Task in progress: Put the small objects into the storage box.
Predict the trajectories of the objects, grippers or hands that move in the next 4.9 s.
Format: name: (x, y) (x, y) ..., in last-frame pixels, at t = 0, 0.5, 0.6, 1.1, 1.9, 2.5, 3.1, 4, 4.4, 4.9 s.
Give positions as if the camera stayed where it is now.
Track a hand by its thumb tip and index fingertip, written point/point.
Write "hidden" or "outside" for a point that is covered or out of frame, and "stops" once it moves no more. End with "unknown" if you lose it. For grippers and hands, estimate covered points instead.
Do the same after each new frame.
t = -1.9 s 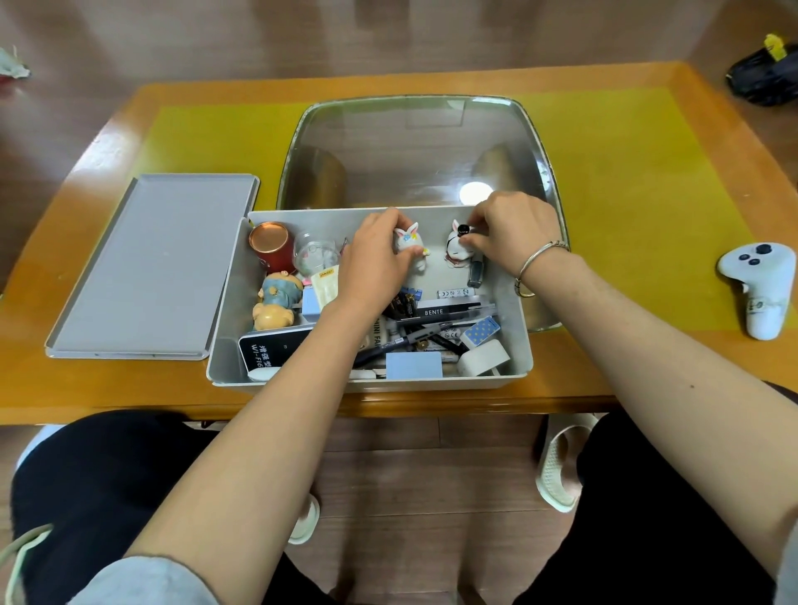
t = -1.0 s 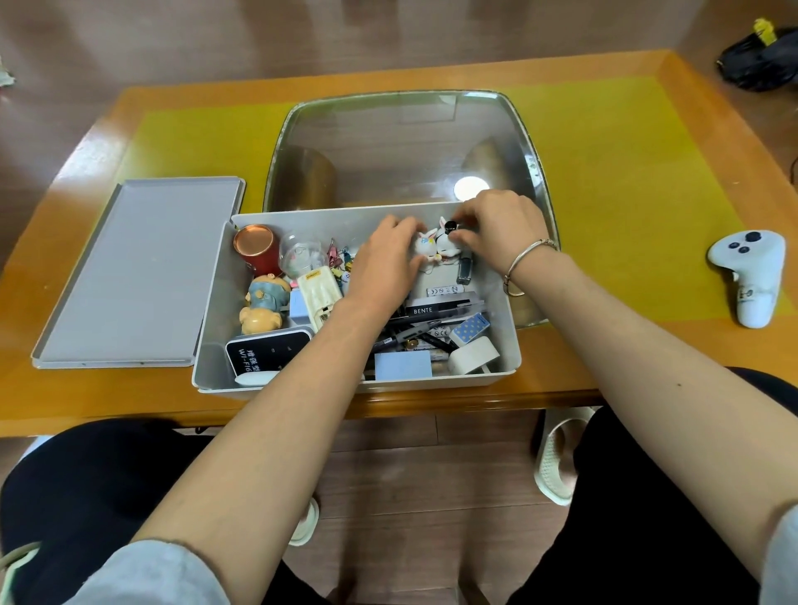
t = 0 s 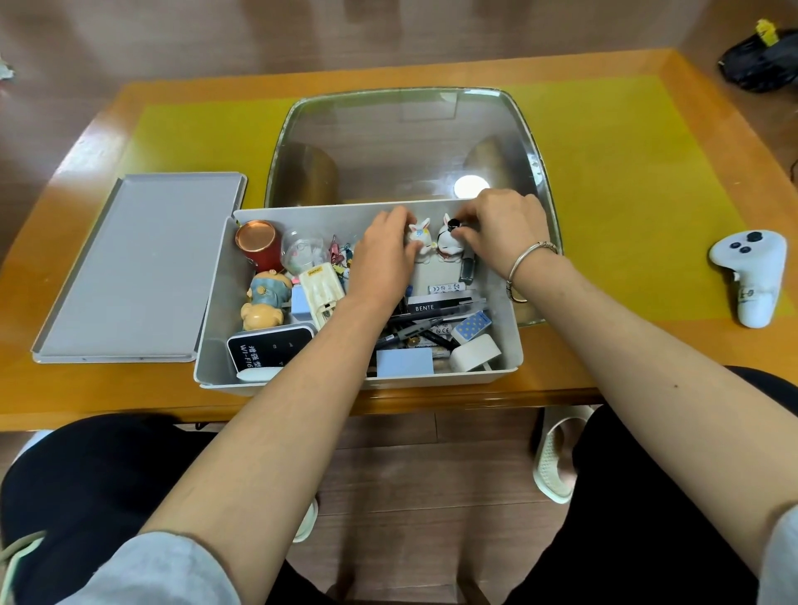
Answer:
left hand: (418, 243)/(412, 226) (438, 268)/(433, 250) (464, 305)/(449, 272) (442, 340)/(444, 332) (466, 302)/(472, 288) (470, 300)/(479, 277) (443, 282)/(446, 282) (401, 247)/(406, 227) (406, 245)/(408, 217) (414, 246)/(414, 217)
right hand: (453, 224)/(456, 214) (476, 238)/(469, 222) (480, 246)/(467, 224) (492, 242)/(463, 235) (490, 242)/(462, 235) (491, 242)/(460, 233) (447, 235)/(453, 213) (461, 230)/(463, 216) (472, 220)/(474, 220) (460, 225)/(468, 215)

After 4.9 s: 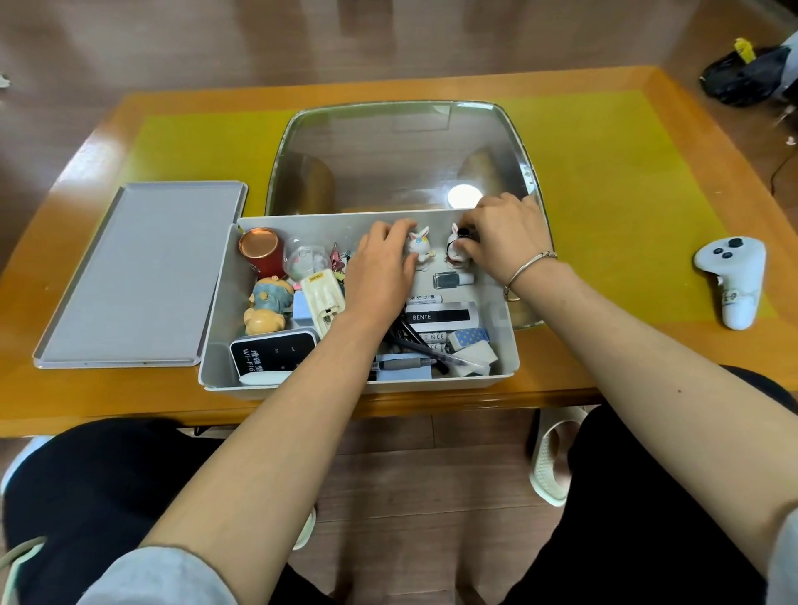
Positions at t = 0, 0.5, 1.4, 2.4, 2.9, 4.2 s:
left hand: (413, 252)/(412, 224) (412, 246)/(414, 228) (429, 247)/(425, 231) (473, 303)/(457, 281) (478, 307)/(459, 275) (451, 290)/(434, 271)
right hand: (457, 232)/(464, 223) (456, 230)/(461, 223) (456, 227)/(463, 222) (481, 258)/(492, 215) stops

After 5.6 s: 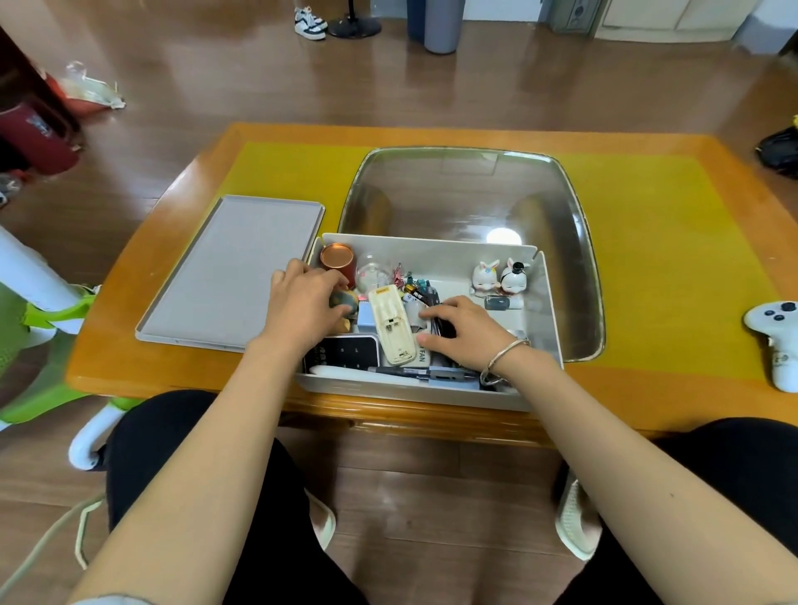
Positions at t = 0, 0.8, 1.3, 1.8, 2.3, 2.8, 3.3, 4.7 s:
orange animal figurine in blue clothes: (342, 309) (341, 309) (331, 294) (464, 278) (544, 253) (526, 263) (520, 266) (504, 275)
cream remote control: (391, 324) (391, 324) (391, 324) (391, 324) (391, 324) (391, 324) (391, 324) (350, 313)
left hand: (350, 299)/(345, 279) (356, 320)/(338, 290) (346, 279)/(315, 266) (458, 240)/(438, 252) (479, 309)/(477, 298) (467, 318)/(475, 304) (435, 311)/(453, 270) (440, 314)/(427, 299)
right hand: (416, 334)/(418, 307) (414, 322)/(422, 290) (426, 303)/(428, 285) (448, 308)/(463, 253) (523, 276)/(552, 245) (512, 286)/(537, 253) (509, 290)/(533, 256) (496, 301)/(519, 273)

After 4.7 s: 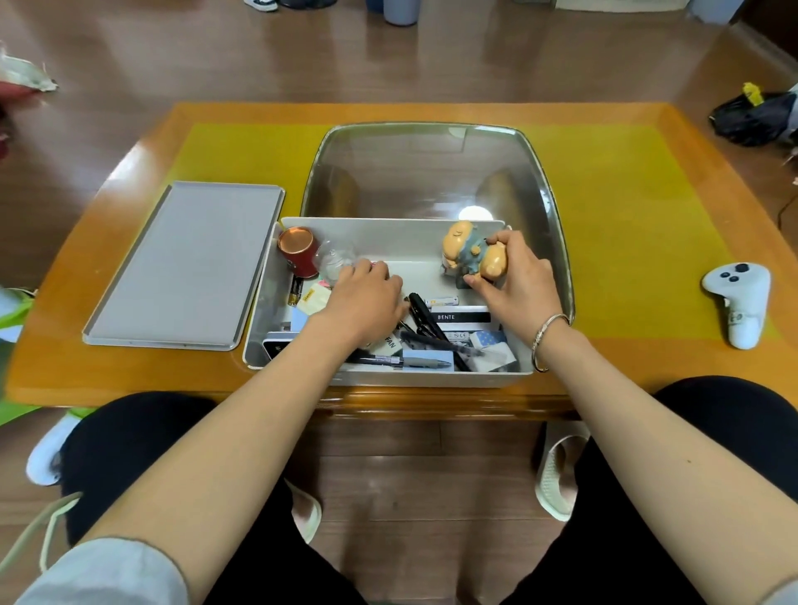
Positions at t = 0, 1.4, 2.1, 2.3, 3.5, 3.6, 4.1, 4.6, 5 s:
orange animal figurine in blue clothes: (473, 252) (412, 269) (402, 272) (415, 274) (425, 268) (425, 268) (392, 270) stops
left hand: (410, 295)/(396, 281) (414, 315)/(398, 304) (403, 299)/(393, 295) (393, 277)/(394, 265) (403, 269)/(413, 255) (410, 268)/(409, 254) (462, 284)/(455, 233) (458, 283)/(452, 240) (459, 279)/(450, 237)
right hand: (465, 279)/(487, 248) (422, 283)/(427, 252) (421, 282)/(424, 252) (440, 287)/(445, 286) (439, 300)/(435, 294) (451, 279)/(453, 277) (490, 247)/(493, 231) (483, 252)/(488, 239) (482, 250)/(490, 239)

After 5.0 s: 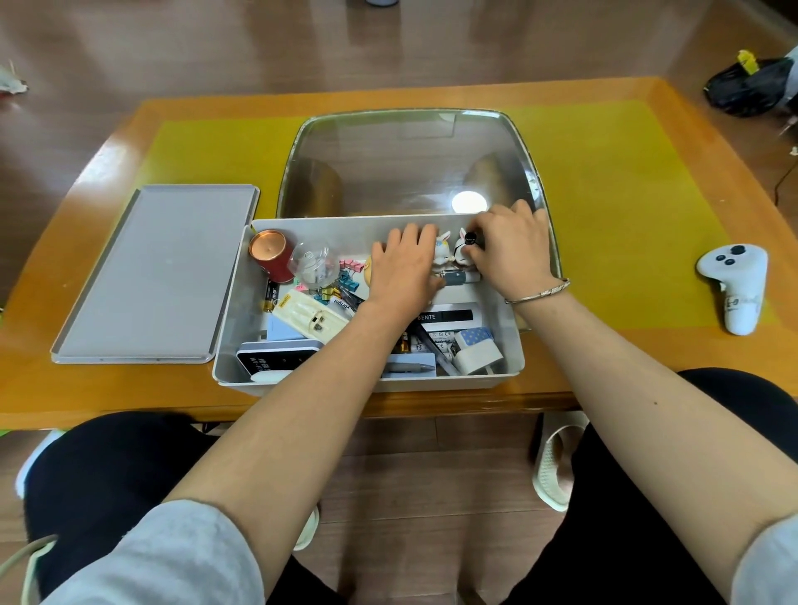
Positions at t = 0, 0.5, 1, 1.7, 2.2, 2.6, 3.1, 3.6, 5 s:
orange animal figurine in blue clothes: (370, 269) (394, 268) stops
black pocket Wi-Fi device: (277, 358) (277, 358) (277, 358) (292, 335) (449, 260) (456, 254) stops
white plug charger: (478, 357) (478, 357) (478, 357) (478, 357) (478, 357) (478, 357) (458, 352) (360, 308) hidden
blue patterned eraser: (474, 337) (474, 337) (474, 337) (474, 337) (474, 337) (474, 337) (458, 330) (351, 280) hidden
black and white BENTE box: (448, 316) (448, 316) (448, 316) (448, 316) (448, 316) (417, 302) (374, 284) (323, 262) (291, 292)
left hand: (442, 276)/(432, 233) (358, 257)/(354, 245) (232, 308)/(229, 278) (229, 310)/(228, 274) (331, 310)/(319, 271) (488, 363)/(474, 305) (452, 362)/(452, 314) (363, 328)/(340, 287) (383, 314)/(409, 315)
right hand: (465, 244)/(473, 232) (431, 301)/(427, 276) (379, 323)/(398, 305) (326, 316)/(337, 314) (485, 260)/(486, 257) stops

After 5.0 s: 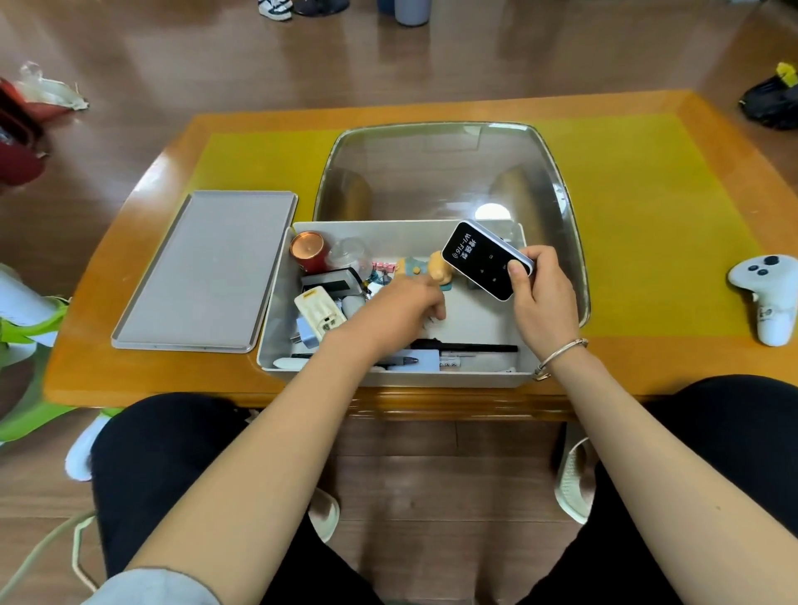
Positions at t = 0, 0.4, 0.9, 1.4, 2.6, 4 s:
black marker pen: (466, 347) (466, 347) (485, 356) (478, 323) (367, 288) (367, 288)
left hand: (413, 312)/(437, 314) (325, 295)/(346, 288) (465, 364)/(481, 333) (445, 330)/(458, 331) (489, 362)/(495, 344) (413, 261)/(404, 233)

